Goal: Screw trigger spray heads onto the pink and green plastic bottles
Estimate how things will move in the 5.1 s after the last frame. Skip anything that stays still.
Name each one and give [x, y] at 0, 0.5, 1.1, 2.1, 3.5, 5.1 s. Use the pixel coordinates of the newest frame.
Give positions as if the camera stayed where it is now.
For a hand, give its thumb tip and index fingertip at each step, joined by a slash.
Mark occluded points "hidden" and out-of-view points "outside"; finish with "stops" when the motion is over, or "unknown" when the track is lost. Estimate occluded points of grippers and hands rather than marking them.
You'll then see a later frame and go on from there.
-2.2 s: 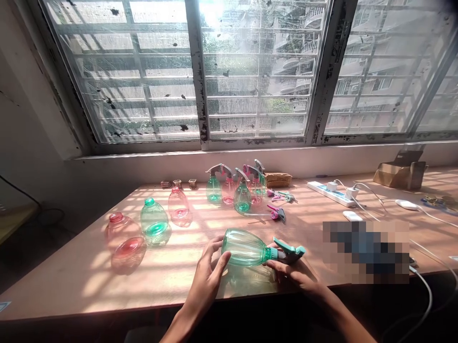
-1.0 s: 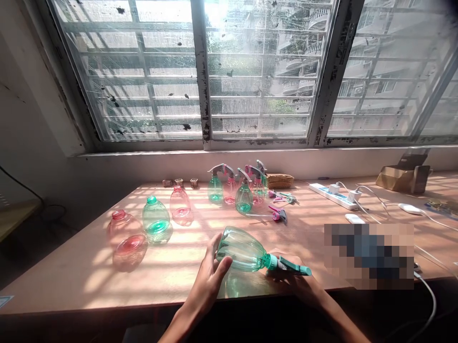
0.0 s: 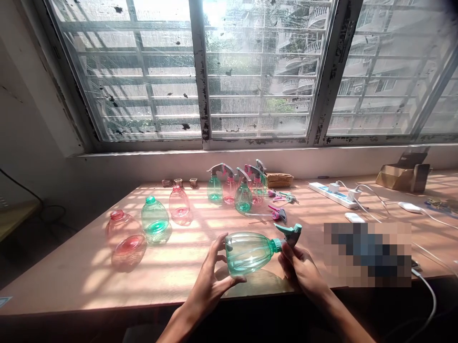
green spray bottle with trigger head: [255, 251] [248, 212] [217, 196] [215, 191] stops
translucent pink plastic bottle: [179, 201] [179, 201] [179, 201] [184, 207] [237, 248] [251, 247]
pink and grey trigger spray head: [279, 214] [279, 214] [279, 214] hidden hidden [292, 249]
left hand: [241, 277]/[226, 236] [239, 266]/[218, 231] [243, 271]/[233, 236] [196, 198]/[195, 188] [220, 261]/[237, 237] [236, 259]/[228, 231]
right hand: [279, 243]/[285, 263] [263, 201]/[263, 202] [211, 179]/[214, 175] unknown

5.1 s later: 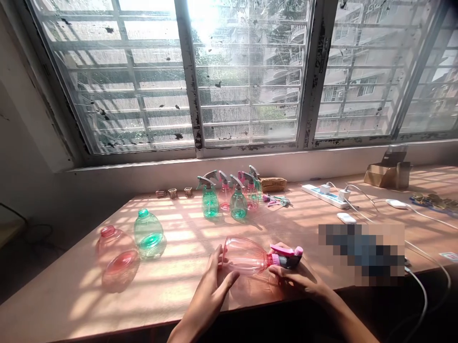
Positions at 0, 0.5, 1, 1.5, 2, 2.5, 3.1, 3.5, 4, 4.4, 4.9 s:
pink and grey trigger spray head: [287, 256] [289, 257] [291, 253] [289, 254] [289, 257] [287, 262] [288, 257] [284, 263] [284, 265] [283, 263] [286, 259]
left hand: [234, 270]/[224, 241] [238, 277]/[230, 242] [233, 270]/[230, 242] [231, 268]/[230, 252] [230, 267]/[232, 255] [231, 266]/[232, 251] [230, 266]/[230, 246] [228, 263]/[228, 249] [227, 262]/[227, 248] [235, 272]/[228, 247] [233, 274]/[229, 247]
right hand: [271, 268]/[269, 258] [271, 264]/[272, 260] [272, 258]/[273, 254] [273, 259]/[275, 260] [270, 262]/[275, 264] [266, 263]/[271, 265] [270, 261]/[276, 272] [265, 269]/[271, 267] [263, 269]/[268, 265] [263, 269]/[268, 266] [266, 262]/[271, 266]

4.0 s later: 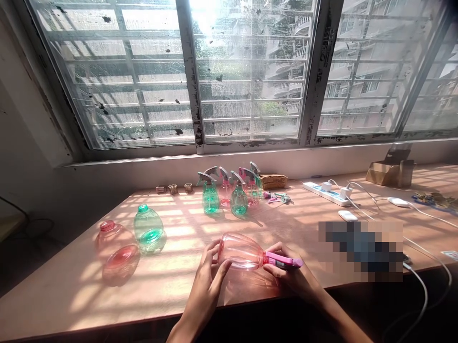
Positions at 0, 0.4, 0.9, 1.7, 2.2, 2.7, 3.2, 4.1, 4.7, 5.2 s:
left hand: [226, 258]/[226, 244] [234, 267]/[227, 243] [232, 269]/[228, 243] [226, 258]/[227, 247] [229, 262]/[227, 243] [232, 265]/[228, 242] [230, 266]/[228, 242] [226, 259]/[227, 245] stops
right hand: [262, 265]/[267, 260] [262, 265]/[267, 261] [266, 258]/[270, 262] [262, 263]/[266, 257] [264, 265]/[268, 257] [265, 261]/[270, 259] [271, 258]/[269, 261] [261, 265]/[266, 259] stops

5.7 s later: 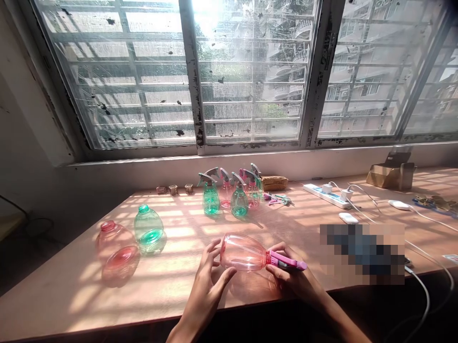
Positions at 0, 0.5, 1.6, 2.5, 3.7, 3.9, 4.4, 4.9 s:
right hand: [264, 264]/[269, 259] [265, 265]/[270, 261] [265, 265]/[270, 260] [272, 259]/[272, 260] [264, 266]/[269, 261] [271, 261]/[274, 271] [268, 262]/[271, 266] [268, 263]/[271, 266]

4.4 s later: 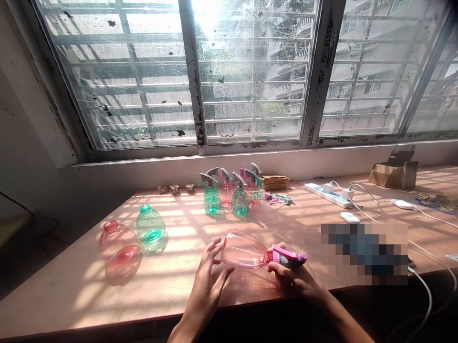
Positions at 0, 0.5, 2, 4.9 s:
translucent pink plastic bottle: [245, 250] [245, 250] [248, 251] [250, 260]
right hand: [268, 261]/[271, 265] [269, 262]/[272, 265] [272, 258]/[273, 256] [274, 257]/[276, 267]

